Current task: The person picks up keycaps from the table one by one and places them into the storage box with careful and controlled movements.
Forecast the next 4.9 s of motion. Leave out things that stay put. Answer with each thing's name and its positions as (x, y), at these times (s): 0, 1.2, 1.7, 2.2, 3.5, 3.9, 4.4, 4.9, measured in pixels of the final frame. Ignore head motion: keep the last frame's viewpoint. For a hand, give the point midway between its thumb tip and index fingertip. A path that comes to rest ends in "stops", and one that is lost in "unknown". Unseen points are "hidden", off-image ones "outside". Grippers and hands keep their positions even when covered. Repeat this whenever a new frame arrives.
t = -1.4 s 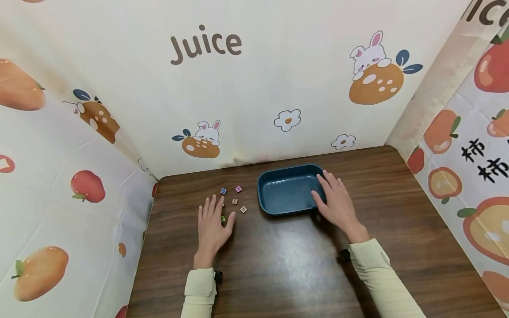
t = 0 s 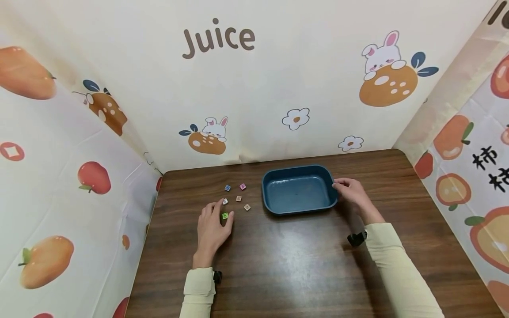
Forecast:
green keycap: (225, 216) (225, 216) (225, 216) (225, 216) (225, 216) (226, 214) (227, 211) (234, 202)
left hand: (227, 207) (223, 215) (224, 217) (225, 218) (225, 219) (225, 217) (226, 215) (234, 205)

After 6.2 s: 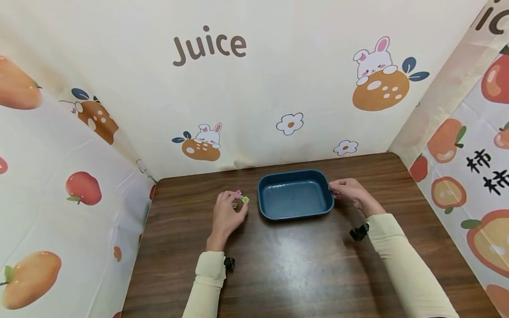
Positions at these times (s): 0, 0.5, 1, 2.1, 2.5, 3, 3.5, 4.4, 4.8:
green keycap: (245, 200) (257, 199) (263, 198) (275, 201) (282, 201) (281, 202) (280, 214) stops
left hand: (246, 203) (257, 202) (264, 202) (277, 204) (282, 204) (282, 204) (282, 204) (261, 198) (251, 200)

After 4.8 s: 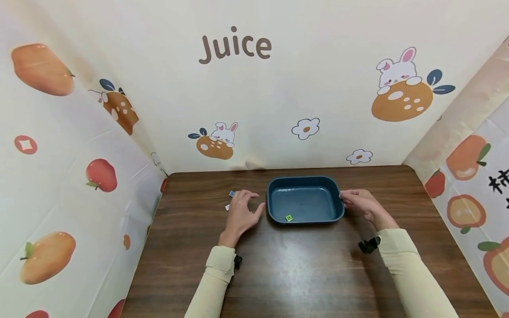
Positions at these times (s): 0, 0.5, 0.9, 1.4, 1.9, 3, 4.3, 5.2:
left hand: (261, 201) (251, 207) (250, 210) (250, 214) (250, 215) (250, 217) (250, 216) (254, 212)

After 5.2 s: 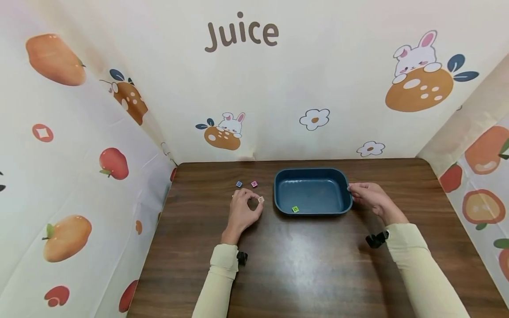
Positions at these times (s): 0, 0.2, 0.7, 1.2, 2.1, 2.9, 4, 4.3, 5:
beige keycap: (261, 200) (262, 198) (269, 195) (277, 194) (289, 194) (298, 198) (291, 201) stops
left hand: (261, 203) (262, 202) (269, 198) (277, 197) (290, 197) (300, 201) (291, 195) (279, 194) (262, 195)

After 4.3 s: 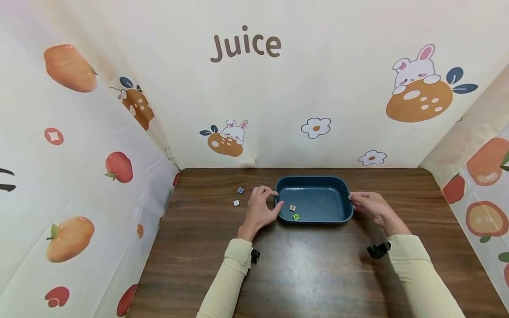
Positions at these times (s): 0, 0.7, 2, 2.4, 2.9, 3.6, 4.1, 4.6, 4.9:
left hand: (281, 200) (264, 201) (252, 200) (252, 202) (252, 204) (252, 205) (251, 203) (251, 197) (253, 197)

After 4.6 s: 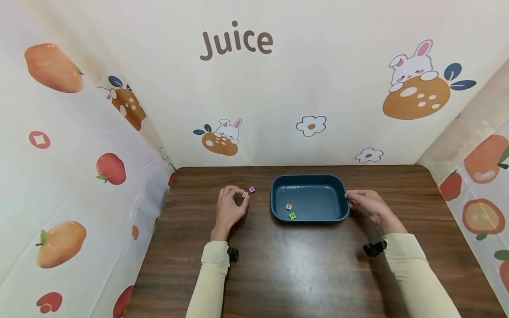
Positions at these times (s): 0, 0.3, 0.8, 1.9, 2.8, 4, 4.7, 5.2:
beige keycap: (245, 194) (246, 195) (247, 193) (257, 195) (265, 194) (273, 194) (279, 197) (283, 199)
left hand: (247, 197) (248, 197) (249, 195) (260, 197) (267, 196) (275, 195) (280, 199) (285, 202)

